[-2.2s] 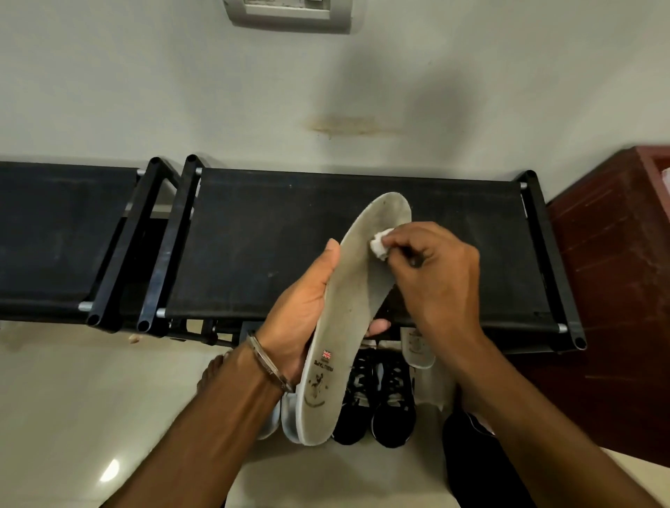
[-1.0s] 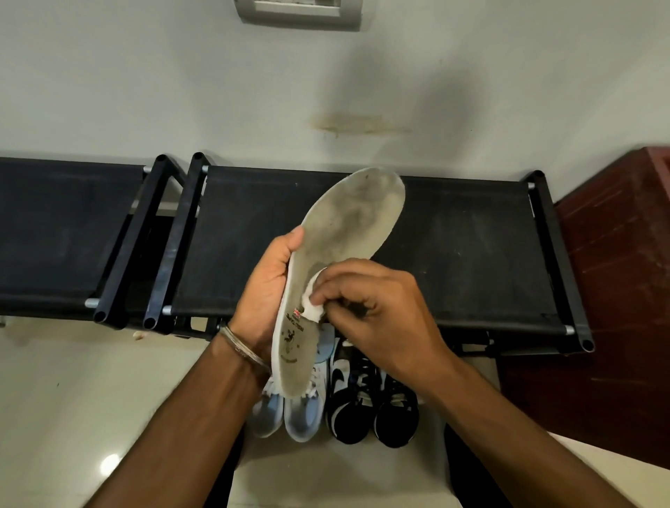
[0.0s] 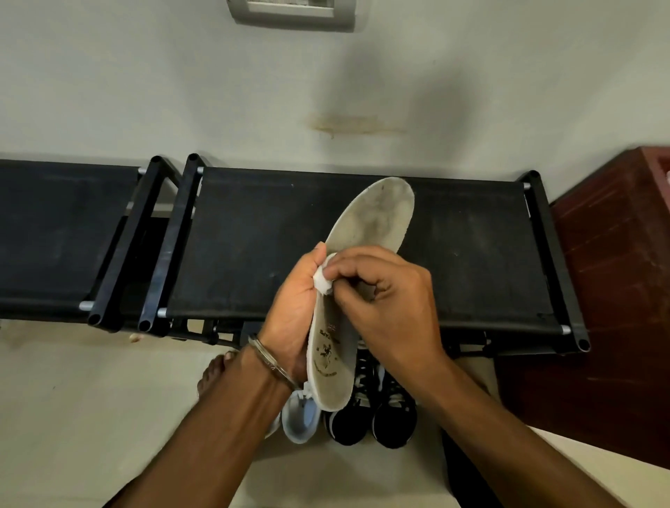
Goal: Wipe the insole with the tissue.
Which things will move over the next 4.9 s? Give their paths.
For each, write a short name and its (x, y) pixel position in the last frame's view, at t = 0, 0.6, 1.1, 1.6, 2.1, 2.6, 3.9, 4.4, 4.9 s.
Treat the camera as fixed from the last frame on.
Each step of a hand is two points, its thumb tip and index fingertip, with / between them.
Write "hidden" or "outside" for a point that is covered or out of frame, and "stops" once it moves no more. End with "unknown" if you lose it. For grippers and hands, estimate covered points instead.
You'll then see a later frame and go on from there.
dirty grey insole: (345, 288) (358, 302) (362, 304) (343, 286) (344, 289) (342, 284) (349, 252) (340, 246) (347, 247)
crumpled white tissue: (322, 278) (384, 239) (408, 229) (361, 255) (364, 254) (368, 254) (355, 258) (320, 286) (332, 275)
left hand: (328, 247)/(379, 256) (344, 249)/(388, 258) (346, 252)/(391, 263) (321, 242)/(368, 249) (323, 244)/(373, 256) (329, 245)/(368, 247) (327, 242)/(364, 248) (320, 238)/(353, 254) (331, 243)/(368, 242)
right hand: (342, 276)/(331, 270) (393, 242)/(386, 234) (409, 237)/(401, 230) (373, 262)/(366, 256) (366, 265)/(357, 257) (385, 258)/(373, 251) (369, 265)/(357, 258) (343, 287)/(327, 285) (360, 272)/(346, 267)

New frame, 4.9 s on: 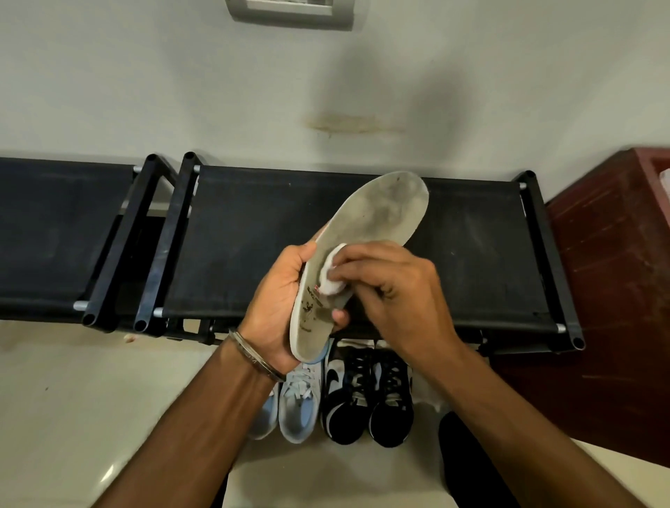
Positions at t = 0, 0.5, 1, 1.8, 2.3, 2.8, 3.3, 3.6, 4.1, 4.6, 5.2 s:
dirty grey insole: (345, 246) (359, 274) (369, 280) (359, 279) (335, 242) (358, 224) (339, 223) (329, 219) (329, 218) (337, 222) (339, 230)
crumpled white tissue: (330, 274) (367, 247) (385, 237) (357, 260) (306, 301) (347, 265) (329, 273) (322, 283) (308, 285) (315, 283) (314, 279)
left hand: (329, 242)/(366, 241) (349, 254)/(387, 241) (352, 261)/(389, 240) (343, 255)/(377, 241) (313, 238)/(343, 232) (328, 248)/(345, 219) (320, 238)/(353, 240) (298, 233)/(340, 238) (299, 231)/(363, 249) (301, 236)/(354, 246) (305, 243)/(355, 250)
right hand: (358, 271)/(344, 266) (383, 250)/(374, 242) (395, 244)/(387, 235) (366, 268)/(354, 262) (321, 307)/(304, 301) (360, 268)/(349, 261) (345, 273)/(334, 266) (335, 286)/(321, 278) (321, 290)/(309, 278) (323, 288)/(313, 278) (323, 287)/(314, 276)

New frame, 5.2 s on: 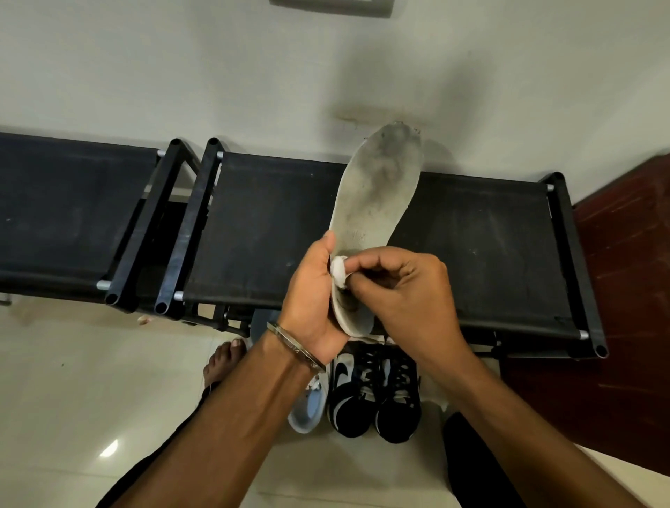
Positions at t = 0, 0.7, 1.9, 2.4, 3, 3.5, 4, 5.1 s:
dirty grey insole: (364, 223) (340, 219) (359, 226) (359, 226) (365, 232) (362, 231) (354, 234) (368, 289)
crumpled white tissue: (338, 271) (325, 302) (340, 281) (339, 288) (339, 280) (363, 257) (327, 312) (375, 252)
left hand: (329, 234)/(378, 245) (305, 227)/(349, 233) (326, 233)/(375, 245) (327, 236)/(374, 245) (327, 237)/(377, 251) (332, 241)/(383, 243) (332, 240)/(378, 242) (356, 243)/(402, 251)
right hand: (347, 279)/(339, 268) (338, 305)/(326, 297) (356, 284)/(340, 278) (355, 290)/(338, 286) (347, 291)/(334, 283) (377, 265)/(367, 256) (350, 304)/(338, 299) (387, 258)/(378, 250)

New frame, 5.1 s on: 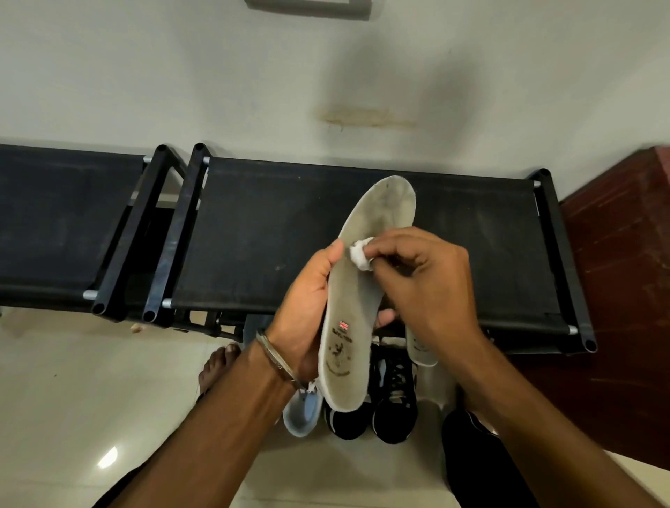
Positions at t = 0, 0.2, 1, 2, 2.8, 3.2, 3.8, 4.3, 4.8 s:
dirty grey insole: (356, 291) (338, 272) (374, 329) (367, 334) (323, 312) (339, 323) (329, 304) (346, 324) (347, 330)
crumpled white tissue: (361, 253) (315, 290) (375, 237) (384, 230) (313, 293) (392, 235) (356, 264) (407, 221) (395, 224)
left hand: (342, 245)/(388, 252) (323, 238)/(373, 244) (355, 250)/(398, 253) (358, 249)/(409, 267) (316, 231)/(364, 251) (328, 242)/(372, 257) (315, 233)/(359, 251) (346, 252)/(387, 272) (352, 256)/(390, 277)
right hand: (374, 260)/(364, 252) (330, 294)/(317, 286) (385, 243)/(378, 234) (392, 240)/(387, 230) (329, 295)/(318, 289) (402, 240)/(396, 233) (367, 270)/(359, 263) (414, 225)/(411, 214) (405, 229)/(400, 217)

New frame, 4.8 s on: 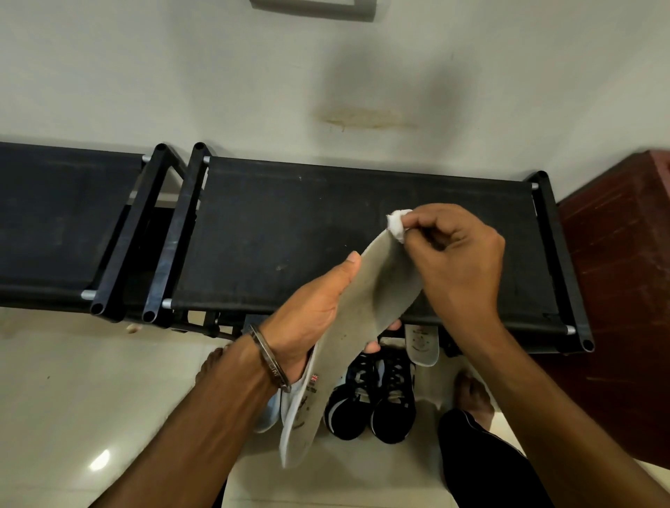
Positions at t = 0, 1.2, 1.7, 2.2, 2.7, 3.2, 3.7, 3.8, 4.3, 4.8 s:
dirty grey insole: (351, 330) (323, 305) (337, 327) (302, 292) (320, 298) (332, 359) (358, 468) (359, 491) (369, 433) (369, 357)
crumpled white tissue: (398, 224) (326, 290) (350, 248) (301, 381) (364, 317) (371, 382) (393, 495) outside (392, 460) (384, 355)
left hand: (356, 256)/(392, 277) (312, 229)/(359, 252) (327, 244)/(370, 261) (262, 227)/(317, 236) (288, 248)/(321, 251) (305, 343)/(327, 322) (326, 468)/(340, 441) (326, 488)/(339, 460) (341, 432)/(355, 419) (348, 342)/(352, 333)
right hand: (408, 230)/(403, 218) (343, 294)/(331, 290) (355, 257)/(347, 249) (311, 369)/(295, 364) (371, 319)/(342, 285) (376, 392)/(356, 340) outside/(381, 446) outside/(383, 466) (399, 469)/(395, 428) (388, 364)/(380, 338)

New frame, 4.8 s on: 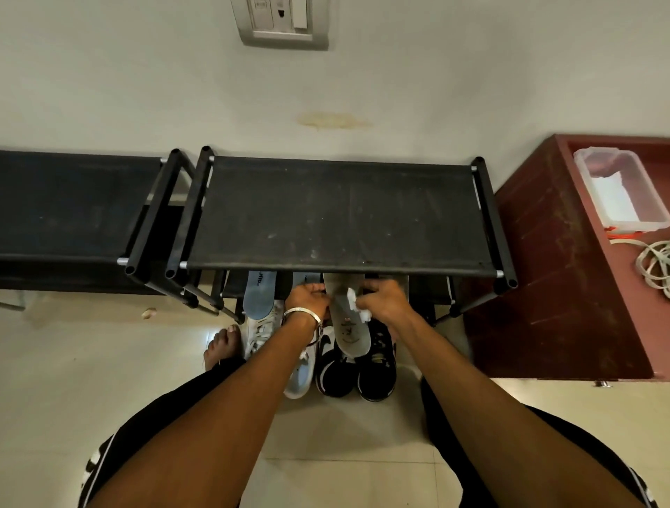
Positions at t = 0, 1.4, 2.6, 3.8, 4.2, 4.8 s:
dirty grey insole: (345, 309) (351, 294) (349, 285) (349, 285) (349, 285) hidden
crumpled white tissue: (357, 305) (358, 287) (431, 310) (415, 320) (400, 379) (366, 426)
grey insole with logo: (398, 283) (398, 283) (401, 298) (397, 312) (380, 351) (320, 399)
left hand: (330, 302)/(333, 294) (337, 264)/(336, 270) (385, 296)/(384, 285) (383, 305)/(380, 288) (365, 353)/(367, 319) (320, 307)/(353, 323)
right hand: (359, 310)/(354, 292) (354, 276)/(353, 274) (435, 310)/(431, 286) (417, 322)/(404, 312) (403, 380)/(384, 367) (366, 425)/(335, 413)

